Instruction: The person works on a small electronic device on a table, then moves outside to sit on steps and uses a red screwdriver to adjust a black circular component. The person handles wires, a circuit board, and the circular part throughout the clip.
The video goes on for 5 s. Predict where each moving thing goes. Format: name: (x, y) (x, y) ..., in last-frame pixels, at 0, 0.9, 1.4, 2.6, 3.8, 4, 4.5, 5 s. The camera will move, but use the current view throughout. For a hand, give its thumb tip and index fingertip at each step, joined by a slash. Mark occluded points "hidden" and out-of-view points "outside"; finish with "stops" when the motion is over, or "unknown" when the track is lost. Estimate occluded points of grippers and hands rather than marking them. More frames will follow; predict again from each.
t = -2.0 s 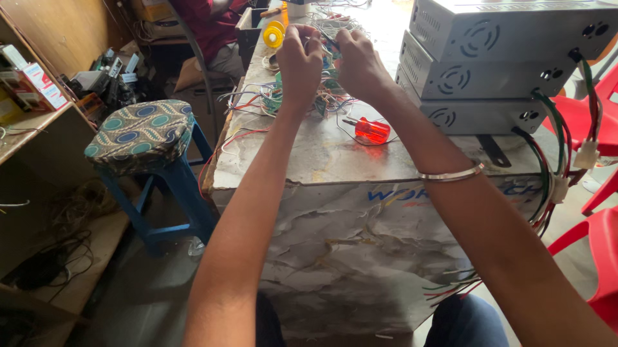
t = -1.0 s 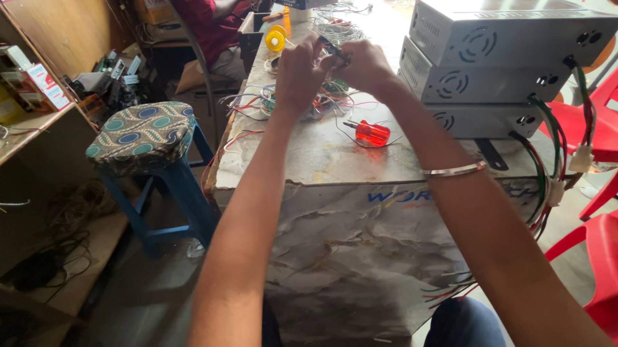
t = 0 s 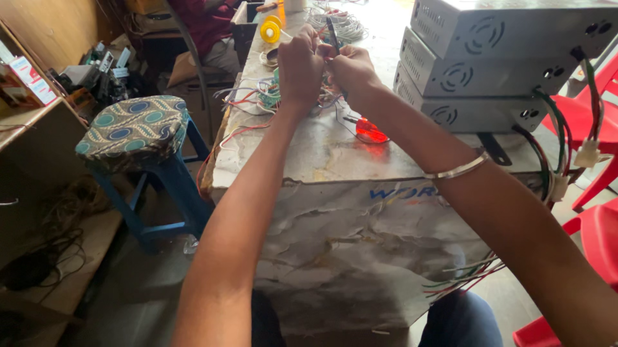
stubby red screwdriver: (370, 130) (370, 130) (370, 130) outside outside outside outside outside
blue-handled wire cutter: (335, 45) (352, 45) (353, 99) hidden hidden hidden hidden hidden
left hand: (325, 45)/(317, 46) (336, 24)/(306, 31) (353, 28)/(325, 12) outside outside outside outside outside
right hand: (327, 56)/(326, 61) (340, 42)/(345, 39) (341, 80)/(375, 43) outside outside outside outside outside

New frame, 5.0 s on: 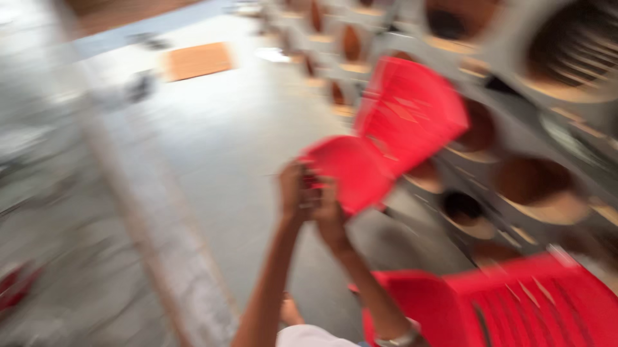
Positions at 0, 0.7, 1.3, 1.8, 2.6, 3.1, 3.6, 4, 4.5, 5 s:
stubby red screwdriver: (310, 188) (181, 142) (133, 110) (140, 48) outside outside outside outside outside outside
left hand: (304, 156)/(313, 162) (140, 123)/(155, 121) (95, 91)/(96, 85) (99, 13)/(107, 18) outside outside outside outside outside outside
right hand: (313, 185)/(316, 170) (165, 133)/(165, 130) (108, 79)/(107, 95) (104, 6)/(103, 23) outside outside outside outside outside outside

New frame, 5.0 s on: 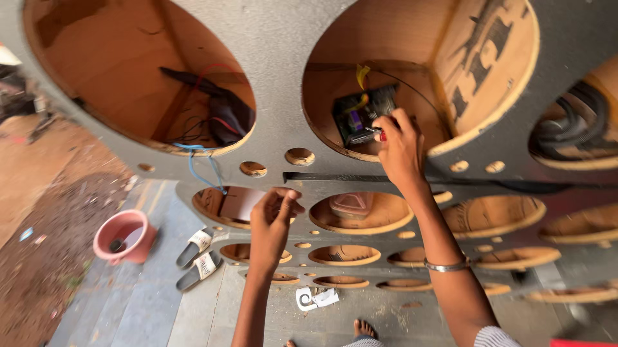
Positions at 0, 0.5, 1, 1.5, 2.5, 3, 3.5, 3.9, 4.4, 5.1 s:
stubby red screwdriver: (381, 135) (405, 153) (357, 193) (316, 226) (180, 304) (166, 312) (165, 302) (178, 298) (191, 295) (170, 286)
open black electronic box with wires: (366, 115) (372, 120) (372, 166) (284, 194) (142, 260) (145, 251) (137, 246) (176, 253) (144, 257) (140, 266)
left hand: (296, 193)/(299, 200) (312, 171)/(319, 180) (341, 171)/(332, 145) (196, 224)/(222, 199) outside/(74, 231) outside/(92, 227) outside/(80, 226) outside/(69, 248) outside/(50, 242) (98, 273)/(89, 250)
right hand: (389, 139)/(378, 124) (397, 151)/(394, 139) (399, 173)/(388, 164) (310, 205)/(303, 196) (183, 295)/(129, 295) (172, 298)/(111, 294) (164, 282)/(119, 280) (191, 288)/(193, 265) (185, 287)/(170, 280) (154, 288)/(135, 275)

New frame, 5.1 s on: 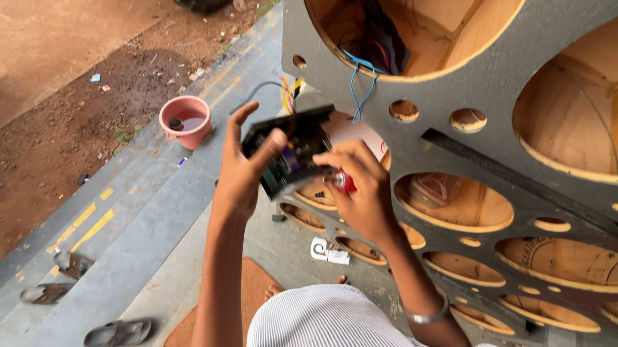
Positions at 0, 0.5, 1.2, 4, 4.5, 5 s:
stubby red screwdriver: (342, 181) (478, 199) (602, 345) outside hidden hidden
open black electronic box with wires: (291, 150) (272, 134) (526, 159) hidden hidden hidden
left hand: (274, 138)/(259, 113) (228, 128)/(223, 115) (539, 155)/(521, 136) outside outside outside
right hand: (322, 176)/(319, 156) (465, 178)/(469, 179) (601, 326)/(591, 324) outside unknown

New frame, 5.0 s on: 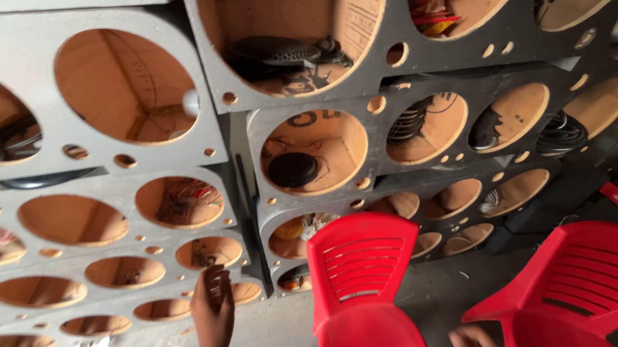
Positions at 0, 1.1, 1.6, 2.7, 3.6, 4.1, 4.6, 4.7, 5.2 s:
stubby red screwdriver: hidden (344, 55) hidden (184, 278) outside hidden hidden hidden outside
round black tweeter: (330, 51) hidden (316, 13) (177, 246) outside hidden hidden hidden outside
left hand: (226, 276)/(221, 265) (277, 9)/outside (279, 8)/outside (149, 249)/(205, 238) unknown
right hand: (431, 331)/(424, 328) (318, 52)/(322, 34) (320, 22)/outside (172, 287)/(188, 250) outside unknown

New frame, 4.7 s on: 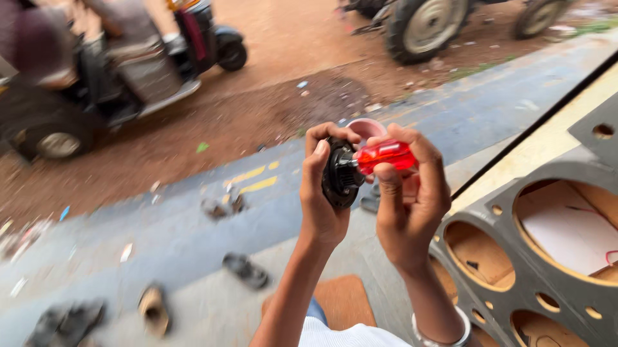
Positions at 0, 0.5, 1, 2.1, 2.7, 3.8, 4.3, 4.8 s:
stubby red screwdriver: (382, 157) (381, 2) outside outside outside outside outside outside
round black tweeter: (341, 173) (361, 26) outside outside outside outside outside outside
left hand: (320, 145)/(338, 135) (355, 2)/(370, 8) outside outside outside outside outside outside
right hand: (382, 162)/(396, 132) outside outside outside outside outside outside outside

